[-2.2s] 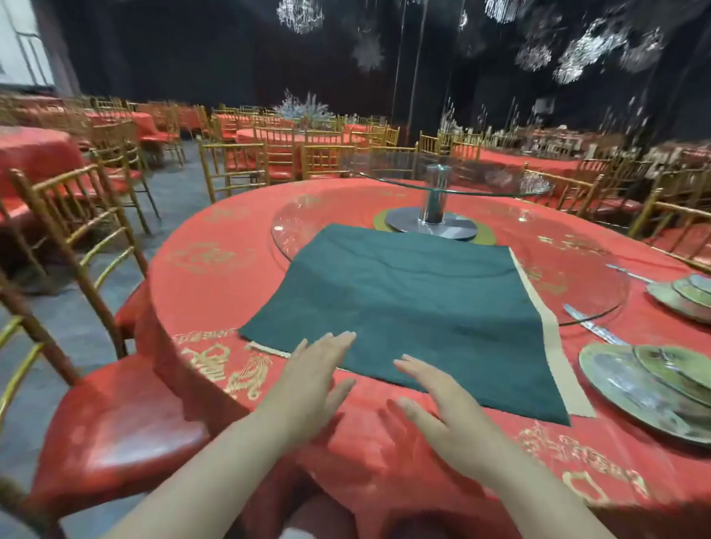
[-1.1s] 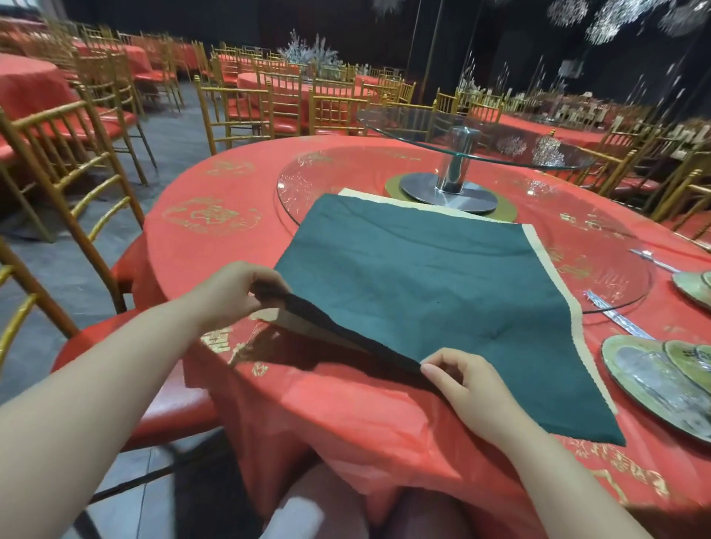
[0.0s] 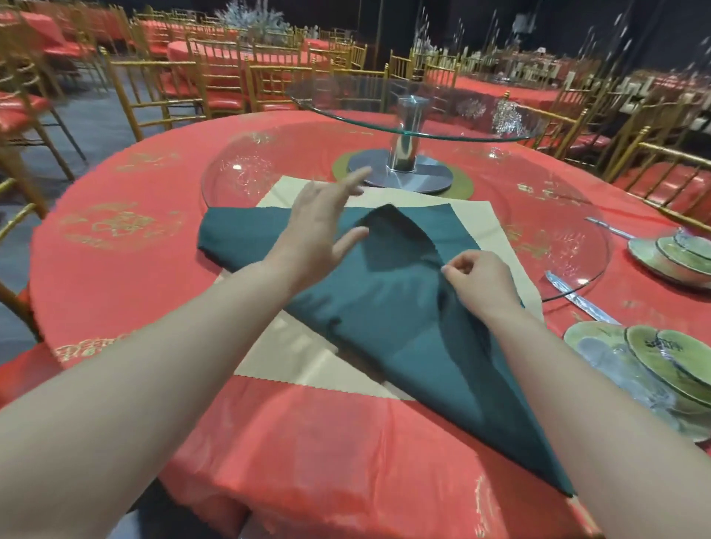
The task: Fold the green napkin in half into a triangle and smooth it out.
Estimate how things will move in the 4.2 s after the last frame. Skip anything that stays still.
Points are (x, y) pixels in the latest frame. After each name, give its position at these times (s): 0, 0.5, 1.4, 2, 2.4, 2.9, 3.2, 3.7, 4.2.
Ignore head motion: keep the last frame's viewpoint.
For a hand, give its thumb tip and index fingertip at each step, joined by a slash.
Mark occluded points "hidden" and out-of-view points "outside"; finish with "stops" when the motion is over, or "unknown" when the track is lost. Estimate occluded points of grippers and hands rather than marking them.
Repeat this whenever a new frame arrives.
dark green cloth napkin: (394, 300) (395, 273) (371, 310) (336, 345) (326, 326) (329, 321) (326, 318) (331, 316) (339, 313)
left hand: (366, 227)/(365, 174) (331, 306)/(337, 272) (279, 345)/(290, 345) (257, 388)/(275, 351) (266, 373)/(275, 321) (273, 356)/(280, 308) (274, 353)/(278, 304) (296, 339)/(301, 299) (344, 371)/(332, 318)
right hand: (448, 266)/(445, 275) (432, 295)/(431, 277) (453, 395)/(444, 393) (428, 358)/(428, 335) (390, 296)/(396, 288) (379, 288)/(392, 267) (378, 287)/(392, 262) (339, 377)/(342, 333) (338, 383)/(335, 338)

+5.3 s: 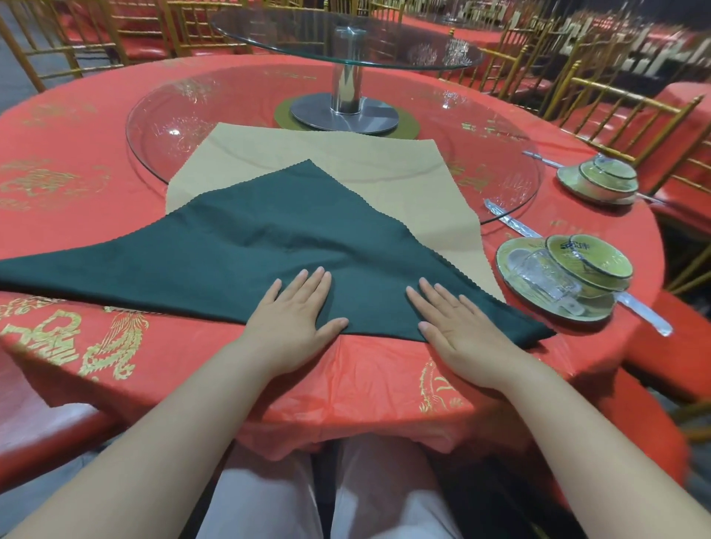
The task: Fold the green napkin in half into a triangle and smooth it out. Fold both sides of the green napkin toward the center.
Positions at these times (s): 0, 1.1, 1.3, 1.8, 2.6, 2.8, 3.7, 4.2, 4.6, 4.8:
dark green cloth napkin: (300, 253) (285, 251) (276, 253) (277, 257) (279, 256) (283, 252) (286, 252) (288, 254) (293, 251) (296, 256)
left hand: (343, 314)/(327, 265) (278, 307)/(285, 266) (222, 296)/(222, 258) (135, 284)/(134, 250) (44, 272)/(3, 236) (188, 274)/(183, 228) (331, 303)/(357, 267) (399, 331)/(377, 301) (392, 319)/(389, 318) (386, 315)/(390, 310)
right hand: (424, 322)/(409, 285) (280, 308)/(286, 267) (283, 313)/(286, 273) (214, 301)/(210, 267) (211, 303)/(212, 267) (219, 299)/(224, 253) (440, 334)/(426, 289) (482, 340)/(470, 328) (523, 298)/(513, 299) (516, 260)/(513, 258)

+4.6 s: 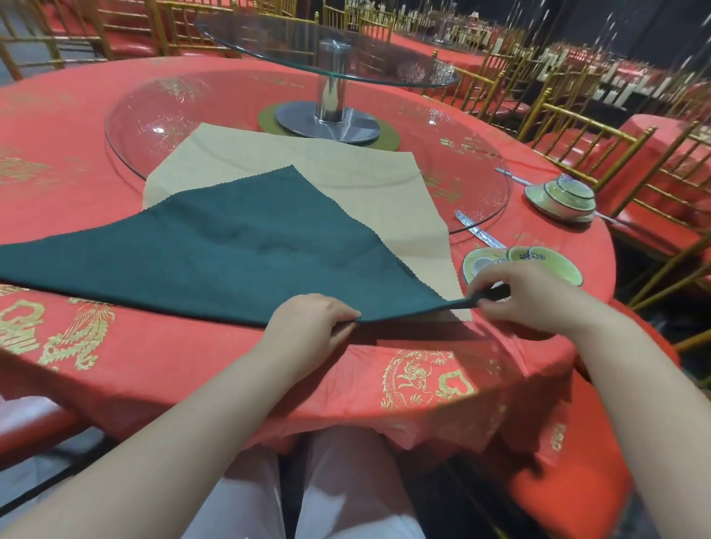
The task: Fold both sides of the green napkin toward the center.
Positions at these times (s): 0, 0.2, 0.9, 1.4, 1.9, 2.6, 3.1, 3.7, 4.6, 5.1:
dark green cloth napkin: (267, 250) (269, 255) (249, 247) (241, 250) (235, 251) (236, 246) (245, 247) (241, 246) (234, 279) (248, 279)
left hand: (359, 319)/(357, 318) (353, 315)/(358, 310) (296, 308)/(282, 279) (274, 300)/(261, 270) (264, 298)/(256, 265) (270, 298)/(274, 270) (276, 321)/(272, 271) (273, 336)/(273, 271) (162, 349)/(176, 343) (154, 335)/(172, 332)
right hand: (482, 302)/(472, 304) (476, 267)/(473, 265) (314, 186)/(317, 185) (312, 193)/(319, 184) (309, 190)/(321, 180) (270, 249)/(275, 233) (322, 284)/(329, 232) (378, 256)/(392, 213) (295, 341)/(298, 340) (206, 377)/(217, 366)

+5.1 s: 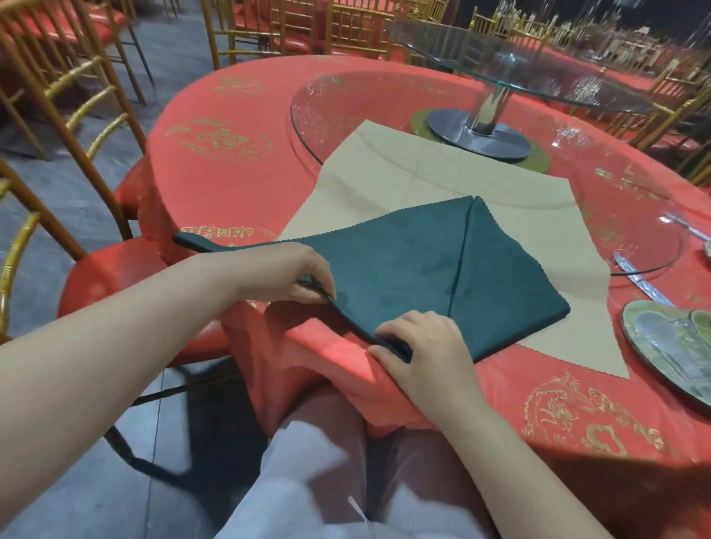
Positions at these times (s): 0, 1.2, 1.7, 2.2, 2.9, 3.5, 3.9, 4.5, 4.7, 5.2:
dark green cloth napkin: (417, 272) (443, 275) (456, 275) (462, 280) (462, 281) (477, 273) (470, 269) (466, 273) (463, 275) (474, 278)
left hand: (326, 300)/(338, 301) (397, 195)/(390, 191) (451, 195)/(443, 190) (467, 203)/(459, 195) (466, 194)/(468, 193) (473, 201)/(479, 189) (441, 316)/(442, 278) (412, 294)/(426, 262) (386, 267)/(401, 240) (394, 260)/(414, 238)
right hand: (367, 350)/(373, 343) (402, 364)/(421, 356) (424, 357)/(440, 351) (444, 349)/(440, 347) (447, 346)/(437, 338) (450, 347)/(437, 341) (443, 352)/(436, 342) (442, 355)/(424, 342) (442, 355)/(424, 342) (467, 344)/(448, 332)

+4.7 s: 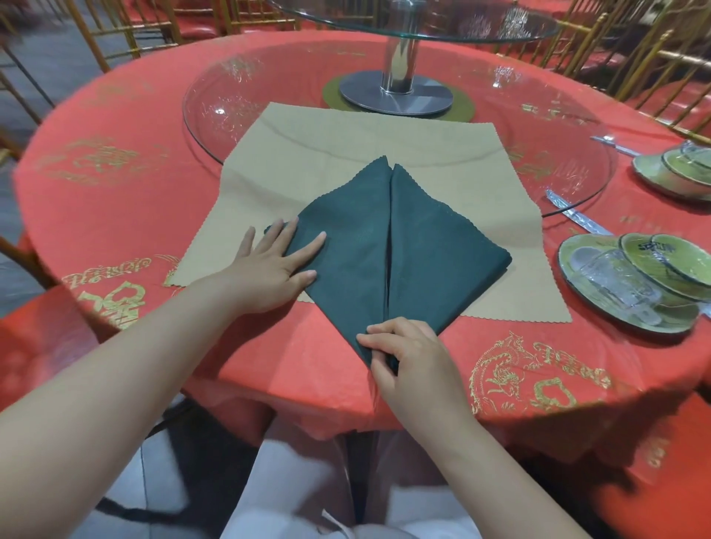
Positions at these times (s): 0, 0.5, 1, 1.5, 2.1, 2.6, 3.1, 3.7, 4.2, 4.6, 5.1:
left hand: (309, 265)/(320, 231) (302, 261)/(323, 229) (376, 360)/(383, 295) (381, 364)/(385, 297) (384, 351)/(389, 297) (393, 349)/(394, 292) (394, 352)/(402, 298) (392, 361)/(402, 300) (394, 360)/(402, 301) (399, 356)/(399, 291) (370, 362)/(384, 319)
right hand: (376, 349)/(356, 339) (395, 333)/(375, 325) (389, 357)/(380, 336) (377, 343)/(382, 329) (387, 353)/(395, 337) (394, 334)/(400, 336) (441, 298)/(439, 299) (458, 273)/(447, 260) (433, 326)/(410, 285) (421, 334)/(413, 315) (414, 343)/(404, 337)

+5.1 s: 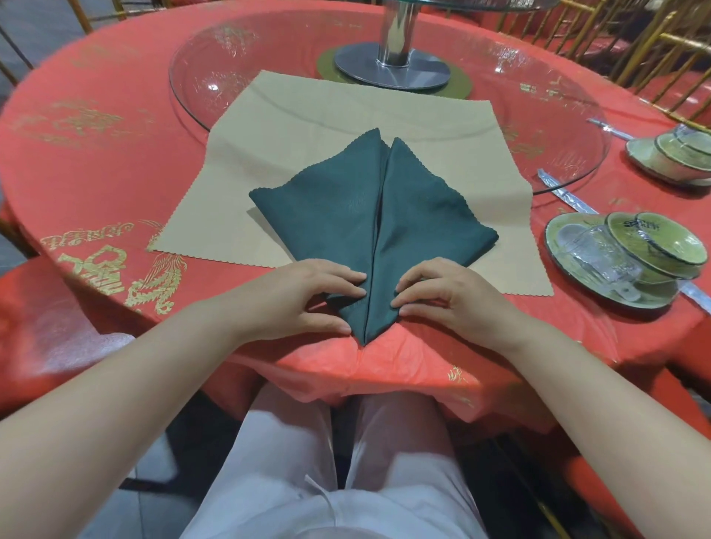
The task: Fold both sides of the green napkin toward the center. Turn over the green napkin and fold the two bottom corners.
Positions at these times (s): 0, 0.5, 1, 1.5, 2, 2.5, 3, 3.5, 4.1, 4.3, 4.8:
dark green cloth napkin: (374, 224) (374, 219) (376, 212) (393, 260) (401, 298) (394, 325) (388, 333) (390, 331) (389, 326) (390, 327) (382, 321)
left hand: (354, 329)/(369, 289) (351, 317)/(362, 284) (343, 267)/(344, 270) (368, 150)/(365, 168) (409, 139)/(410, 151) (380, 214)/(382, 215) (400, 238)/(415, 207) (409, 248)/(414, 213) (395, 237)/(411, 214) (384, 254)/(389, 220) (308, 319)/(315, 245)
right hand: (397, 312)/(389, 307) (397, 294)/(391, 293) (401, 277)/(396, 279) (460, 166)/(461, 186) (457, 141)/(443, 155) (436, 229)/(446, 248) (403, 251)/(420, 218) (459, 295)/(477, 255) (400, 258)/(410, 218) (398, 261)/(409, 223) (398, 259)/(408, 224)

